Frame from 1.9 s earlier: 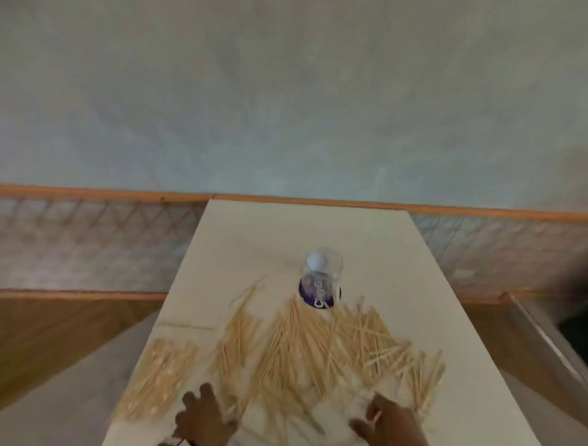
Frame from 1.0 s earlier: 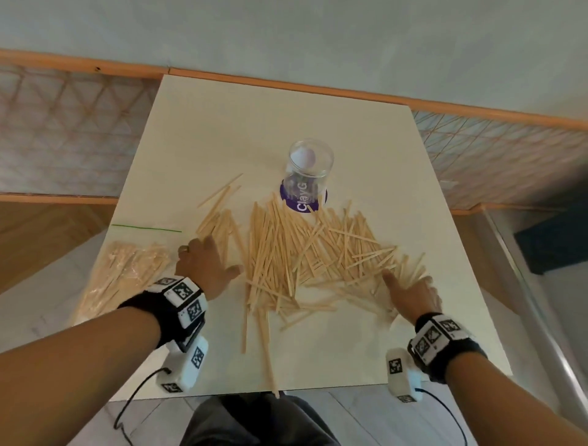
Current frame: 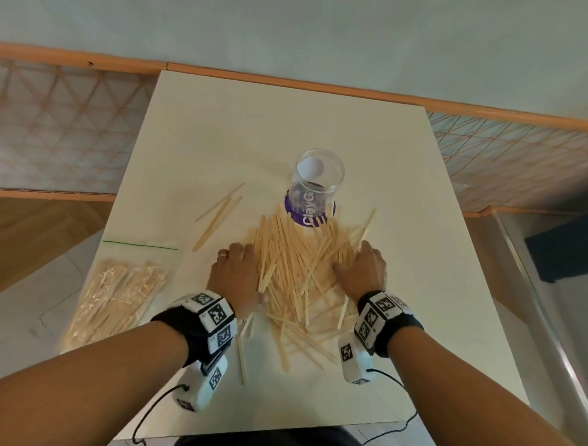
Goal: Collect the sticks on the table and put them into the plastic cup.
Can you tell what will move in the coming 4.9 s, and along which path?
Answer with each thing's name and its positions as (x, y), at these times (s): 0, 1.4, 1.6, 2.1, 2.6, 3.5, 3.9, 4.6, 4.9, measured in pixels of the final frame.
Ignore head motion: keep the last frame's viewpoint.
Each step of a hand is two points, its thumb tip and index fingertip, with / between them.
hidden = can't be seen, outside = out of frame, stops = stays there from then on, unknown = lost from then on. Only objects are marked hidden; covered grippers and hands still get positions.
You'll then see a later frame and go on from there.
pile of wooden sticks: (301, 271) (300, 284) (285, 275) stops
bundle of wooden sticks: hidden (331, 248) (317, 249) (312, 234) (317, 197) (387, 96) (344, 107) (316, 182) (316, 182)
few wooden sticks: hidden hidden hidden hidden hidden (253, 237) (238, 252) (243, 235) (236, 206)
left hand: (271, 295)/(249, 245) (289, 251)/(290, 256) (302, 260)/(304, 269) (228, 227)/(222, 208) (191, 240)/(196, 229) (240, 237)/(243, 234) (224, 267)/(221, 257) (231, 251)/(229, 245) (225, 212)/(229, 221)
right hand: (334, 260)/(360, 248) (315, 249)/(328, 269) (290, 242)/(307, 263) (293, 233)/(311, 252) (295, 188)/(302, 208) (372, 66)/(367, 106) (319, 86)/(323, 119) (359, 111)/(341, 114) (338, 136)/(328, 124)

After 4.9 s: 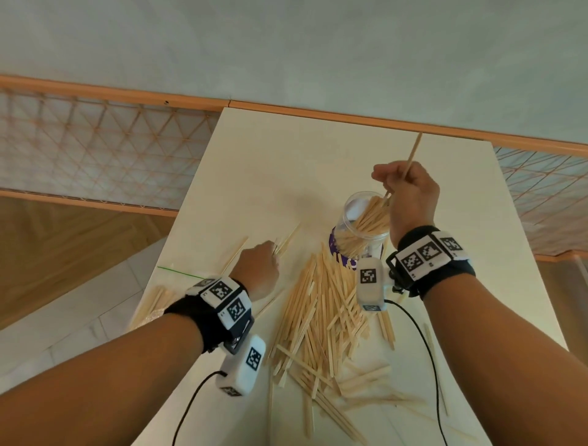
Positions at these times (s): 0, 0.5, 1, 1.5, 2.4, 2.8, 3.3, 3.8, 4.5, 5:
few wooden sticks: (280, 246) (238, 234) (293, 261) (287, 285) (282, 360) (273, 370) (256, 367) (264, 368) (266, 375) (257, 350)
left hand: (269, 253)/(272, 261) (242, 255)/(223, 248) (286, 277)/(278, 277) (267, 300)/(267, 300) (287, 419)/(261, 365) (267, 398)/(252, 380) (243, 381)/(234, 392) (246, 380)/(239, 388) (245, 393)/(240, 389) (244, 363)/(244, 357)
right hand: (393, 184)/(383, 171) (416, 175)/(419, 159) (383, 256)/(378, 245) (370, 198)/(373, 196) (433, 356)/(455, 368) outside/(390, 378) (404, 389)/(414, 359) (433, 428)/(423, 429) (414, 438)/(413, 439) (402, 331)/(409, 335)

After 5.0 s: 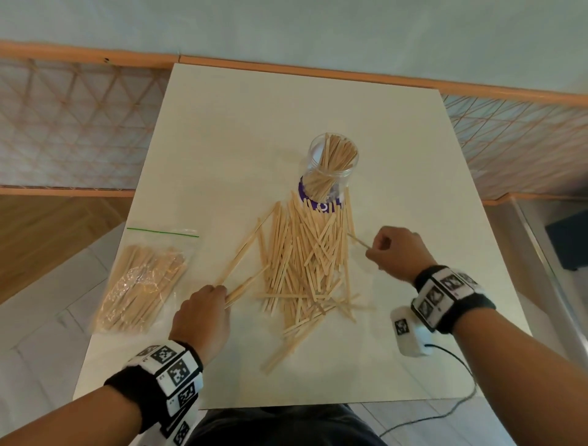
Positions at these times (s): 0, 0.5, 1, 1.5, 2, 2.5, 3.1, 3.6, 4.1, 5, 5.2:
pile of wooden sticks: (305, 257) (305, 257) (305, 257) (305, 257) (305, 257) (312, 252) (305, 255) (316, 249) stops
bundle of wooden sticks: hidden hidden hidden hidden hidden hidden hidden (312, 211) (343, 161) (334, 146) (332, 158)
few wooden sticks: (241, 289) (250, 287) (259, 301) (250, 233) (281, 220) hidden hidden hidden hidden hidden hidden
left hand: (230, 301)/(229, 298) (231, 302)/(226, 307) (236, 316)/(232, 308) (236, 247)/(227, 246) (274, 231)/(268, 231) (293, 246)/(278, 231) (271, 220)/(263, 221) (304, 211)/(312, 209) (289, 215)/(287, 223) (287, 241)/(282, 229) (288, 241)/(279, 228)
right hand: (370, 253)/(376, 255) (337, 215)/(349, 215) (346, 231)/(358, 222) (363, 310)/(360, 314) (365, 249)/(369, 252) (308, 220)/(333, 227) (330, 215)/(345, 211) (284, 190)/(281, 210) (343, 136)/(332, 155) (341, 89)/(340, 102) (348, 104)/(332, 101)

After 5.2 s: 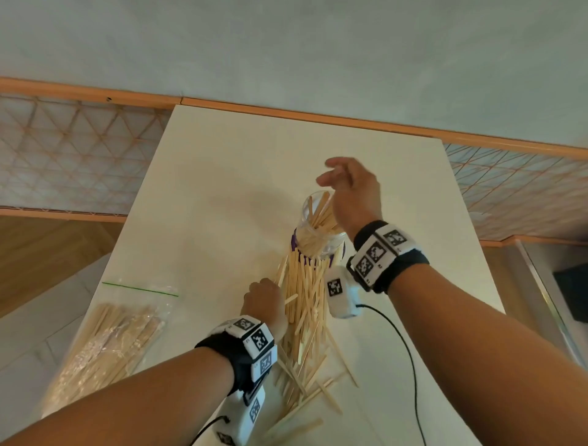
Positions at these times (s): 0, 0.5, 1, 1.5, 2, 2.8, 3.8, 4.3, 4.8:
pile of wooden sticks: (305, 322) (305, 322) (287, 319) (287, 325) (271, 355) hidden hidden hidden hidden
bundle of wooden sticks: hidden hidden hidden hidden hidden (272, 303) (292, 263) (288, 264) (309, 251)
left hand: (275, 305)/(267, 288) (272, 298)/(266, 289) (268, 349)/(254, 310) (266, 358)/(256, 326) (242, 376)/(241, 342) (250, 336)/(255, 315) (248, 352)/(232, 317) (269, 279)/(277, 258) (279, 267)/(289, 275)
right hand: (344, 168)/(327, 164) (341, 257)/(345, 235) (298, 301)/(316, 271) (308, 298)/(336, 277) (266, 317)/(281, 287) (261, 318)/(286, 303) (272, 275)/(277, 283) (265, 282)/(278, 301) (276, 265)/(285, 262)

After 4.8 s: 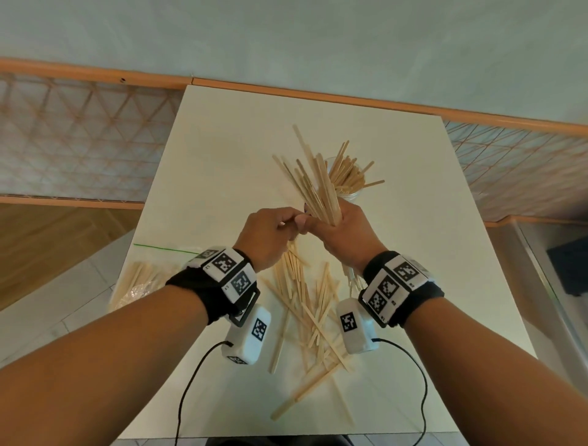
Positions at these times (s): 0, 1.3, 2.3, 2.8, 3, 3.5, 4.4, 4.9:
bundle of wooden sticks: (326, 207) (366, 124) (325, 189) (336, 187) stops
small bundle of wooden sticks: (308, 308) (308, 308) (308, 308) (308, 308) (325, 322) (312, 312) (303, 305) (307, 296)
left hand: (301, 217)/(310, 225) (295, 275)/(289, 238) (295, 274)/(288, 243) (284, 264)/(282, 245) (272, 270)/(273, 258) (282, 357)/(270, 298) (264, 347)/(242, 302) (293, 334)/(276, 292)
right hand: (300, 213)/(306, 213) (342, 108)/(339, 136) (326, 146)/(330, 164) (328, 339)/(347, 279) (337, 382)/(352, 318) (320, 368)/(337, 316) (317, 328)/(306, 282) (322, 326)/(305, 277)

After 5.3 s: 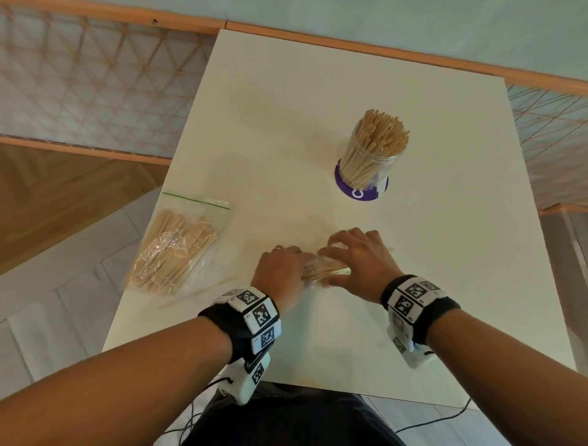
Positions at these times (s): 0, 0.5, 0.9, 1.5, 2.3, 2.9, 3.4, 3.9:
small bundle of wooden sticks: (323, 269) (321, 270) (319, 275) (320, 265) (342, 223) (372, 216) (398, 221) (392, 221)
left hand: (317, 280)/(316, 255) (224, 291)/(238, 285) (249, 289)/(249, 284) (256, 282)/(250, 281) (293, 277)/(302, 271) (330, 240)/(325, 240) (316, 252)/(323, 252) (309, 257)/(316, 255)
right hand: (323, 284)/(320, 257) (318, 281)/(311, 270) (339, 287)/(333, 260) (329, 278)/(326, 261) (350, 232)/(356, 235) (365, 219)/(369, 235) (389, 220)/(385, 236) (384, 222)/(380, 237)

